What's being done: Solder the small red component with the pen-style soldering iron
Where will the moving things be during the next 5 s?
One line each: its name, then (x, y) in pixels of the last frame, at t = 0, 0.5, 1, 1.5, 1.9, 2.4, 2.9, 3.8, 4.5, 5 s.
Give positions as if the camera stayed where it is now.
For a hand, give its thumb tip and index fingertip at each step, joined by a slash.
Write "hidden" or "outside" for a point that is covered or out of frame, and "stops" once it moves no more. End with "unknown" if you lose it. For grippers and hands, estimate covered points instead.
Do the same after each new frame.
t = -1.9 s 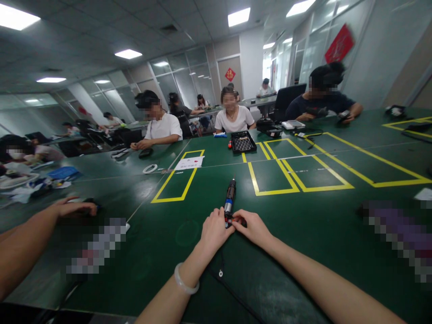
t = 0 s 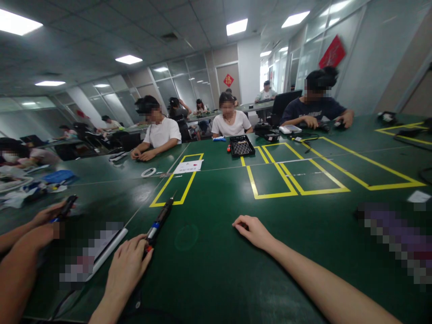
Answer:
black and blue pen-style soldering iron: (157, 226) (154, 228) (154, 228) (154, 228) (154, 228) (154, 228) (154, 228) (159, 225) (221, 204) (231, 205)
small red component: (147, 248) (218, 221) (235, 217) (236, 218) (237, 218) (236, 218) (235, 220) (234, 222) (235, 220) (229, 226)
left hand: (152, 251)/(148, 248) (217, 223)/(220, 221) (236, 215)/(237, 211) (237, 220)/(239, 217) (237, 221)/(238, 218) (235, 221)/(236, 217) (166, 241)/(157, 223) (159, 247)/(153, 234) (224, 229)/(217, 216) (235, 230)/(229, 219)
right hand: (237, 226)/(234, 228) (238, 224)/(237, 224) (237, 221)/(237, 219) (238, 218)/(240, 221) (240, 214)/(240, 216) (237, 221)/(237, 218) (237, 222)/(236, 220) (236, 224)/(236, 222) (237, 222)/(237, 220) (236, 226)/(235, 224)

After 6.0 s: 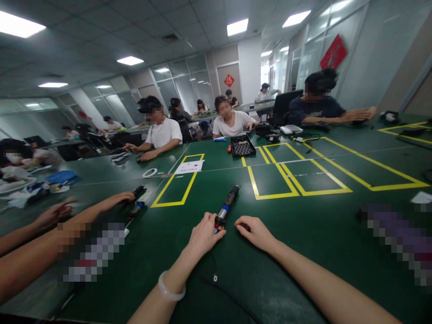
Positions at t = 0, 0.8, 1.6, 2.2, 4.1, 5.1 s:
black and blue pen-style soldering iron: (225, 209) (156, 224) (153, 227) (153, 227) hidden (205, 208)
small red component: (220, 229) (147, 246) (198, 220) (239, 219) (237, 221) (236, 222)
left hand: (224, 231)/(219, 219) (152, 245)/(145, 235) (200, 223)/(201, 222) (239, 218)/(240, 214) unknown
right hand: (238, 227)/(236, 229) (239, 227)/(236, 231) (239, 226)/(236, 229) (240, 222)/(239, 219) (240, 224)/(239, 222) (239, 225)/(238, 223)

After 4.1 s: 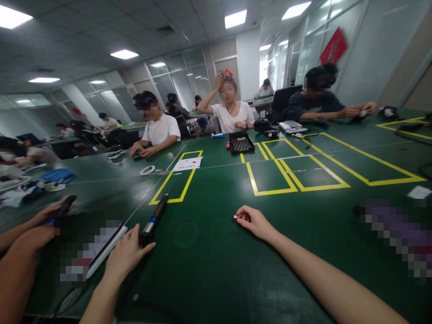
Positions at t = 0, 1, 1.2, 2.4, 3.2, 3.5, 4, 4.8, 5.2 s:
black and blue pen-style soldering iron: hidden (204, 205) (221, 201) (230, 198) (171, 220) (155, 225) (154, 226) (150, 228) (150, 228)
small red component: (236, 217) (235, 218) (235, 218) (228, 218) (163, 242) (144, 249) (144, 247) (235, 218) (237, 216)

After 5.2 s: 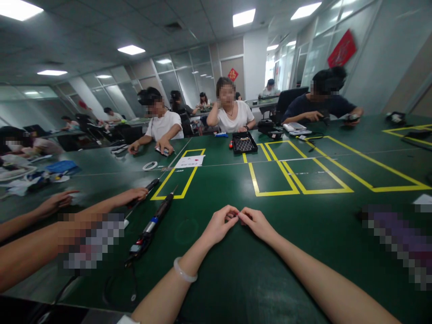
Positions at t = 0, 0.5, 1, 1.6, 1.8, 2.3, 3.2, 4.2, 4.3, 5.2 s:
black and blue pen-style soldering iron: (152, 223) (152, 223) (152, 223) (156, 221) (157, 222) (194, 210) (234, 201) (234, 201) (234, 201) (187, 213)
small red component: (238, 215) (237, 215) (237, 216) (236, 217) (236, 217) (236, 217) (241, 214) (232, 220) (232, 221) (174, 237)
left hand: (238, 218)/(240, 214) (237, 217)/(239, 215) (184, 217)/(178, 202) (153, 242)/(149, 229) (156, 245)/(152, 230) (198, 234)/(191, 220) (236, 225)/(229, 208) (236, 225)/(230, 208) (236, 224)/(230, 206) (183, 234)/(179, 219)

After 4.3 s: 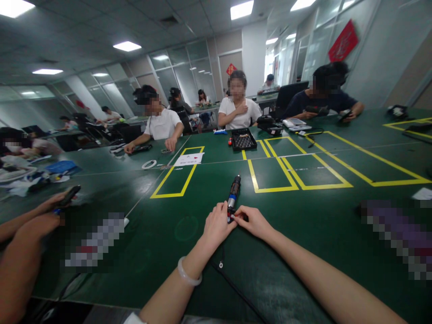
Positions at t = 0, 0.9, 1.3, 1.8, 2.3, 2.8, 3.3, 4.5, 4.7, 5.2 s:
black and blue pen-style soldering iron: (233, 198) (186, 211) (154, 217) (153, 216) (151, 220) (151, 220) (151, 220) (153, 217) (155, 217) (199, 203)
small red component: (231, 218) (174, 234) (144, 239) (143, 237) (217, 213) (236, 214) (237, 213) (234, 214) stops
left hand: (235, 220)/(229, 203) (183, 231)/(179, 217) (149, 236)/(146, 223) (148, 238)/(145, 237) (217, 211)/(220, 212) (236, 212)/(237, 211) (236, 214)/(236, 210) (150, 237)/(142, 227) (155, 237)/(149, 226) (201, 227)/(194, 213)

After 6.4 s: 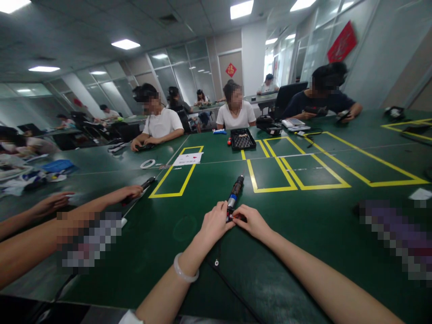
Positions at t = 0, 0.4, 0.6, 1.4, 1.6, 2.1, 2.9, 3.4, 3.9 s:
black and blue pen-style soldering iron: (234, 197) (233, 198) (228, 199) (160, 218) (154, 220) stops
small red component: (232, 217) (230, 216) (223, 218) (151, 241) (144, 242) (146, 238) (235, 216) (234, 212) (234, 212)
left hand: (234, 222)/(230, 204) (233, 218)/(229, 202) (229, 219)/(224, 202) (156, 238)/(152, 224) (149, 241)/(145, 227) (152, 240)/(149, 239) (235, 214)/(236, 203) (232, 217)/(235, 212) (234, 216)/(236, 212)
right hand: (235, 220)/(234, 219) (235, 218)/(233, 217) (236, 218)/(233, 217) (237, 218)/(234, 220) (237, 218)/(234, 221) (237, 218)/(234, 221) (234, 220)/(232, 218) (235, 215)/(235, 213) (237, 210)/(238, 213)

